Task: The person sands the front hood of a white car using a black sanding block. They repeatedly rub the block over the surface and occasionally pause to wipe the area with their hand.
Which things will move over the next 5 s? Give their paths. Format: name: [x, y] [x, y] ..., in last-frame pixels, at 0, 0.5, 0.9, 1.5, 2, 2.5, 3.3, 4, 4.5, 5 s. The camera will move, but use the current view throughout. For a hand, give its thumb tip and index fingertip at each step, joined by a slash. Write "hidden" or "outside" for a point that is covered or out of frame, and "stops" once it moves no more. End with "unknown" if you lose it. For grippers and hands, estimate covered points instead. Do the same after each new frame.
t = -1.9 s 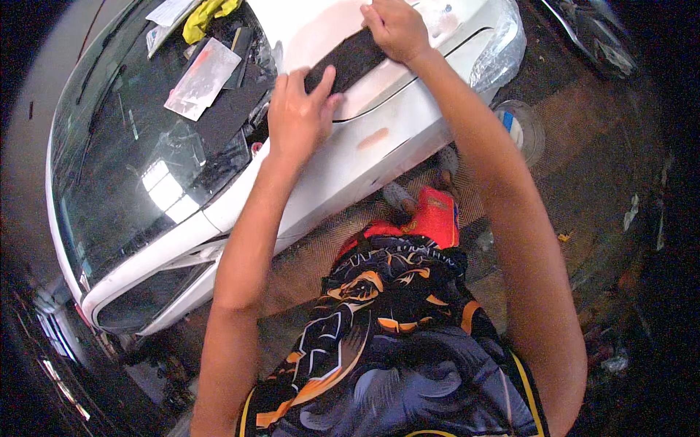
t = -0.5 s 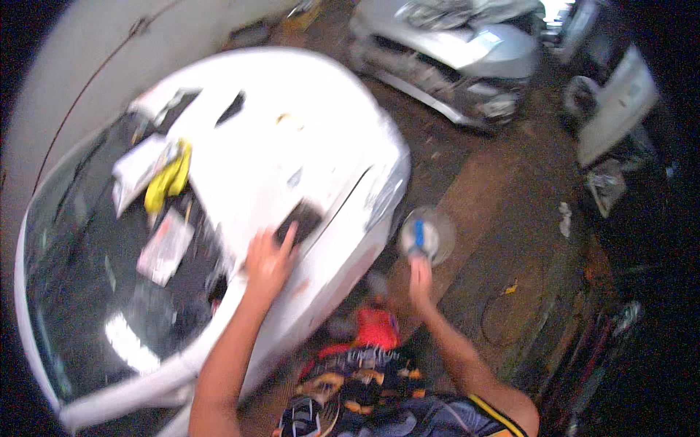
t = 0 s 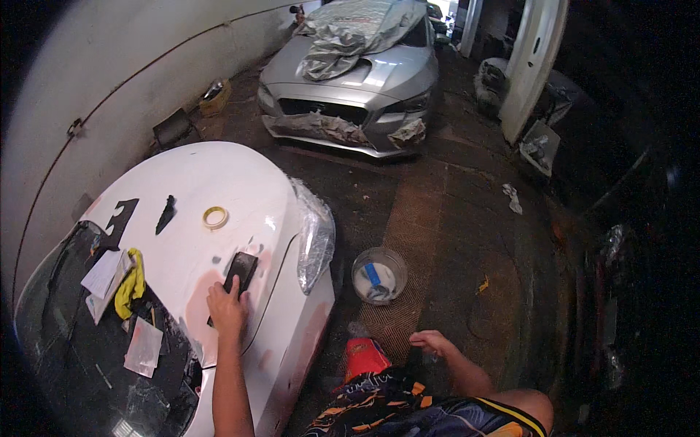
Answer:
black sanding block: [235, 281] [228, 286] [228, 286] [227, 292] [235, 297] [243, 341] [238, 334] [225, 322] [223, 330] [224, 321]
left hand: [244, 295]/[236, 277] [234, 301]/[227, 283] [232, 300]/[224, 283] [240, 305]/[227, 287] [246, 314]/[239, 295] [253, 355]/[249, 337] [241, 359]/[233, 339] [231, 345]/[220, 328] stops
right hand: [415, 341]/[418, 342] [412, 301]/[405, 313] [417, 387]/[401, 385] [224, 276]/[218, 271] [227, 269]/[233, 275] [236, 318]/[242, 315] [227, 298]/[234, 298] [214, 286]/[224, 288] [210, 291]/[220, 293] [212, 286]/[221, 285]

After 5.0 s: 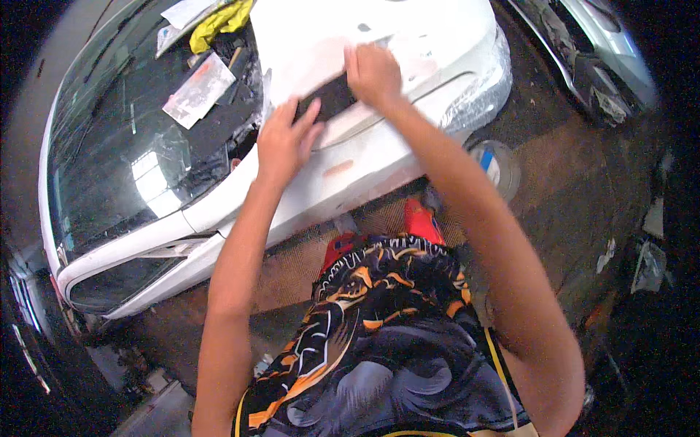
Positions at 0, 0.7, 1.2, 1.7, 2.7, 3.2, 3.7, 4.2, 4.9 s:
black sanding block: [330, 99] [324, 113] [349, 84] [354, 108] [329, 82] [171, 141] [175, 141] [152, 150] [160, 145]
left hand: [318, 132]/[318, 103] [311, 146]/[312, 118] [340, 116]/[339, 89] [340, 138]/[344, 112] [313, 109]/[312, 83] [175, 178]/[178, 160] [172, 184]/[174, 162] [177, 172]/[160, 175] [183, 169]/[163, 174]
right hand: [344, 54]/[356, 59] [338, 68]/[347, 74] [364, 41]/[369, 52] [372, 63]/[381, 69] [346, 35]/[352, 46] [354, 144]/[342, 122] [329, 124]/[310, 103] [368, 121]/[356, 94] [310, 146]/[291, 126]

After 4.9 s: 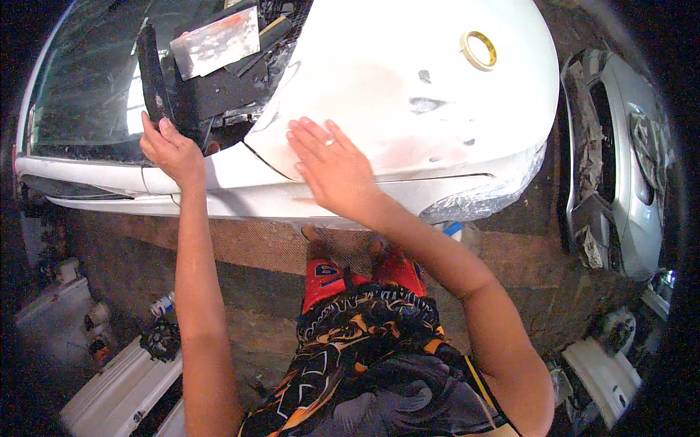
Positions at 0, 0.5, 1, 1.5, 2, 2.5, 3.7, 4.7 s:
black sanding block: [154, 81] [157, 80] [159, 78] [161, 78] [160, 77] [160, 79] [169, 69] [353, 206]
left hand: [164, 120]/[144, 113] [167, 118]/[146, 111] [170, 117]/[149, 110] [171, 117]/[150, 109] [173, 115]/[151, 108] [173, 114]/[151, 107] [181, 108]/[159, 98] [274, 139]/[280, 108]
right hand: [299, 167]/[292, 135] [395, 158]/[393, 127] [338, 137]/[327, 104] [339, 97]/[339, 65] [373, 150]/[372, 116] [291, 171]/[281, 135] [313, 209]/[303, 178] [344, 196]/[389, 204]

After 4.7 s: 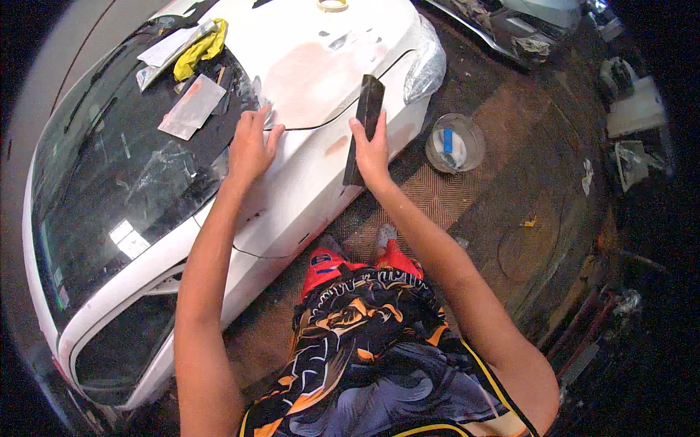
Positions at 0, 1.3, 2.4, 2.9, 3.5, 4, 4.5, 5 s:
black sanding block: [364, 129] [332, 150] [368, 107] [469, 183] [493, 222] [490, 231] [480, 251] [492, 234]
left hand: [280, 127]/[269, 108] [294, 130]/[284, 114] [287, 131]/[278, 114] [337, 132]/[311, 99] [374, 96]/[352, 66] [316, 144]/[280, 120] [363, 116]/[341, 87] [334, 117]/[308, 93]
right hand: [352, 121]/[381, 111] [318, 153]/[333, 126] [354, 105]/[374, 84] [459, 184]/[476, 173] [490, 213]/[502, 205] [485, 222]/[495, 212] [475, 244]/[488, 236] [485, 226]/[496, 219]

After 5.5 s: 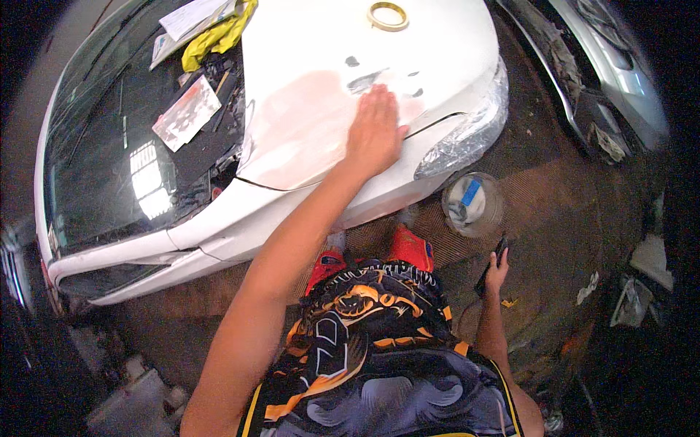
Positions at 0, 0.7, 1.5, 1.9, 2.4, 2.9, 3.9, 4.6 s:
black sanding block: [493, 265] [477, 217] [318, 161] [318, 161] [323, 161] [319, 161] [328, 133] [326, 137]
left hand: [405, 129]/[388, 94] [242, 174]/[222, 151] [298, 196]/[280, 163] [299, 199]/[284, 163] [293, 197]/[288, 168] [291, 198]/[289, 173] [303, 167]/[299, 144] [297, 179]/[294, 156]
right hand: [492, 253]/[505, 247] [465, 223]/[488, 203] [329, 185]/[300, 154] [323, 185]/[297, 154] [321, 187]/[298, 153] [323, 186]/[300, 152] [335, 153]/[312, 127] [332, 159]/[308, 136]

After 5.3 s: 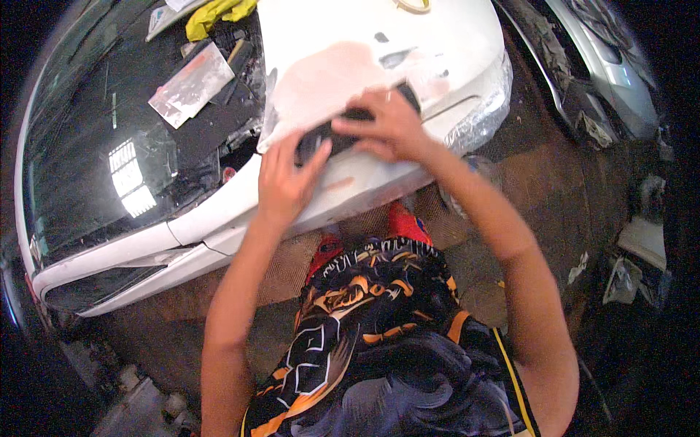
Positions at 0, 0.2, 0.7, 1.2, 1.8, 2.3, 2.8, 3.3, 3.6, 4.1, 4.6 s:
black sanding block: [352, 127] [358, 109] [354, 100] [363, 100] [343, 123] [355, 102] [351, 142] [370, 92] [365, 106] [365, 97] [347, 139]
left hand: [318, 166]/[328, 143] [322, 146]/[336, 121] [325, 136]/[333, 110] [332, 138]/[342, 112] [304, 162]/[317, 140] [330, 142]/[331, 109] [340, 179]/[339, 147] [360, 122]/[363, 97] [349, 139]/[357, 114] [348, 130]/[358, 107] [326, 175]/[337, 154]
right hand: [359, 151]/[334, 127] [363, 130]/[338, 107] [358, 119]/[336, 93] [368, 121]/[354, 86] [344, 147]/[326, 112] [358, 121]/[341, 86] [349, 170]/[333, 136] [365, 76]/[371, 75] [357, 90]/[370, 94] [356, 80]/[368, 83] [339, 123]/[347, 121]

